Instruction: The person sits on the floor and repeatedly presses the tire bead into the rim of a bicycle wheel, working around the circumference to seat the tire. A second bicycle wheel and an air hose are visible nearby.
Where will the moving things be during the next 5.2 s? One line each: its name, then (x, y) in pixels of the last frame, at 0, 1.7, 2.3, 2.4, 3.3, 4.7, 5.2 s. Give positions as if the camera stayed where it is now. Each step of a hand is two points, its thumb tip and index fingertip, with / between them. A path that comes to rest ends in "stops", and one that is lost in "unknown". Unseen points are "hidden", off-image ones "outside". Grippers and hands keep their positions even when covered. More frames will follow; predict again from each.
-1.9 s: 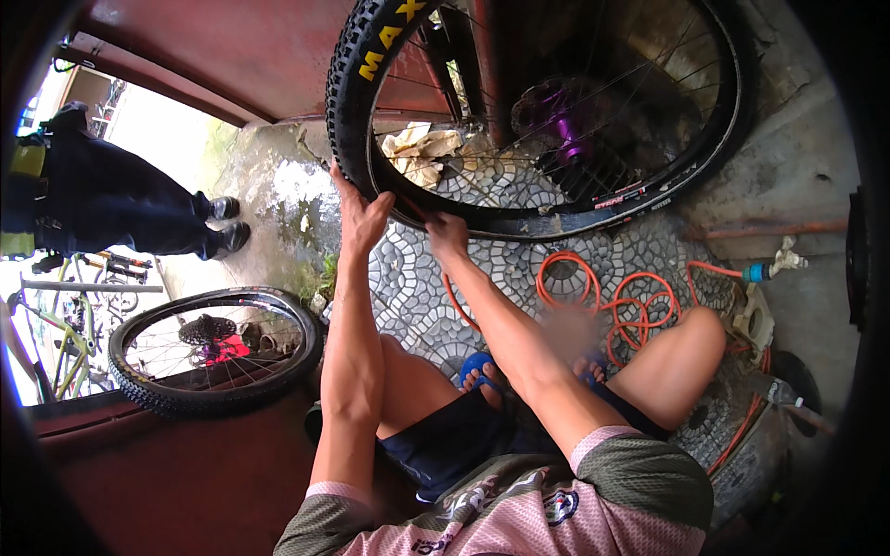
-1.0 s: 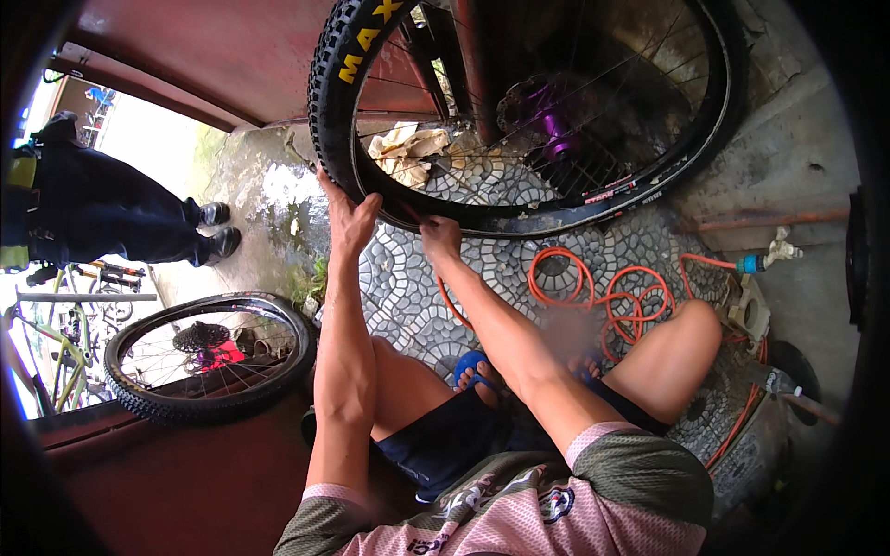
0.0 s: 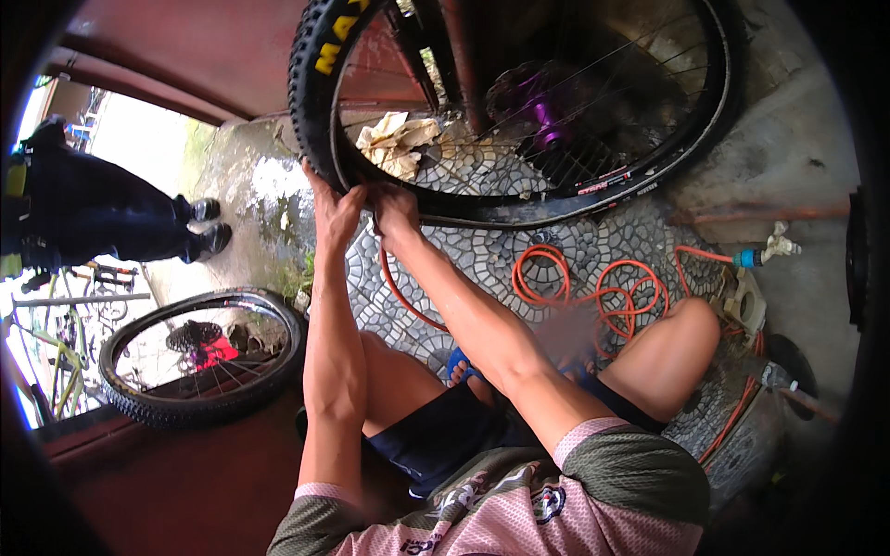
black bicycle wheel with purple hub: (538, 108) (558, 130) (531, 110) (531, 110) (531, 110) (527, 116) (523, 113)
orange hose: (584, 295) (646, 278) (650, 262) (650, 262) (670, 259) (661, 261) (643, 252)
left hand: (360, 189)/(307, 161) (333, 172)/(283, 129) (434, 187)/(426, 175) (467, 203)/(466, 196) (425, 240)/(410, 246) (491, 213)/(486, 207) (562, 243)/(548, 219)
right hand: (375, 193)/(370, 192) (516, 237)/(514, 238) (556, 233)/(552, 228) (560, 233)/(556, 229) (606, 227)/(605, 218) (572, 238)/(570, 213) (661, 201)/(660, 192)

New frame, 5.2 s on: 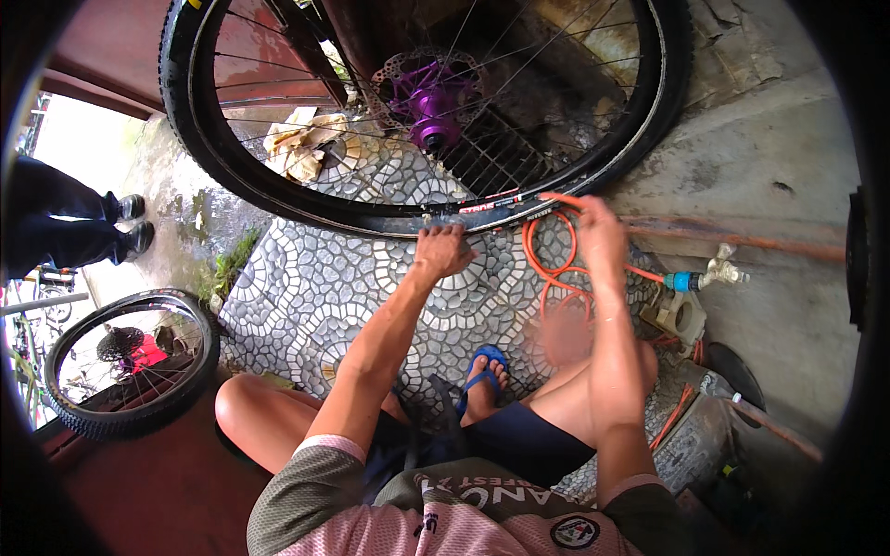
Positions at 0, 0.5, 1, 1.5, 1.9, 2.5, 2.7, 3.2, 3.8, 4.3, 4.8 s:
black bicycle wheel with purple hub: (432, 107) (434, 107) (448, 124) (421, 135) (427, 125) (420, 125) (414, 127) (416, 128) (414, 132) (408, 130) (403, 133)
orange hose: (562, 264) (554, 274) (568, 273) (554, 272) (584, 275) (582, 275) (583, 272) (581, 274) (583, 271) (572, 269) (543, 277)
left hand: (475, 247)/(462, 220) (225, 115)/(186, 116) (167, 102)/(109, 106) (176, 193)/(155, 171) (191, 153)/(171, 147) (199, 154)/(175, 142) (196, 155)/(181, 146) stops
right hand: (588, 211)/(588, 200) (563, 208)/(567, 203) (605, 184)/(611, 182) (571, 181)/(576, 179) (517, 199)/(518, 197) (521, 200)/(528, 199) (524, 202)/(531, 200) (513, 196)/(521, 196) (520, 193)/(526, 194) (496, 196)/(505, 195) (521, 193)/(531, 196)

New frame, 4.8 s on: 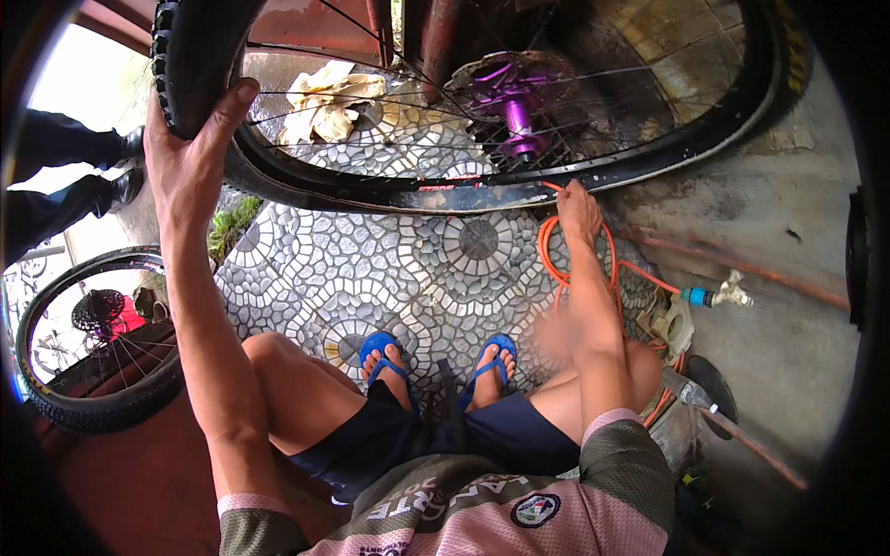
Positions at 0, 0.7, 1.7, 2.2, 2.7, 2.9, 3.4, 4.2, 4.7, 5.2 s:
black bicycle wheel with purple hub: (515, 113) (516, 119) (521, 113) (507, 111) (521, 115) (555, 124) (579, 150) (555, 145) (549, 139) (533, 123)
orange hose: (559, 271) (562, 271) (598, 269) (594, 264) (594, 269) (583, 268) (549, 297) (539, 296) (586, 266) (596, 265)
left hand: (248, 85)/(215, 77) (250, 94)/(214, 79) (257, 71)/(219, 62) (255, 70)/(222, 60) (266, 82)/(212, 59) (268, 55)/(199, 32) (305, 79)/(194, 32) (290, 91)/(170, 13) (286, 188)/(162, 83) (276, 211)/(155, 118)
right hand: (549, 186)/(556, 191) (563, 182)/(566, 184) (531, 187)/(533, 192) (529, 184)/(533, 187) (528, 189)/(528, 193) (500, 197)/(502, 200) (367, 212)/(367, 215) (318, 207)/(323, 204) (492, 216)/(495, 218) (531, 212)/(532, 211)

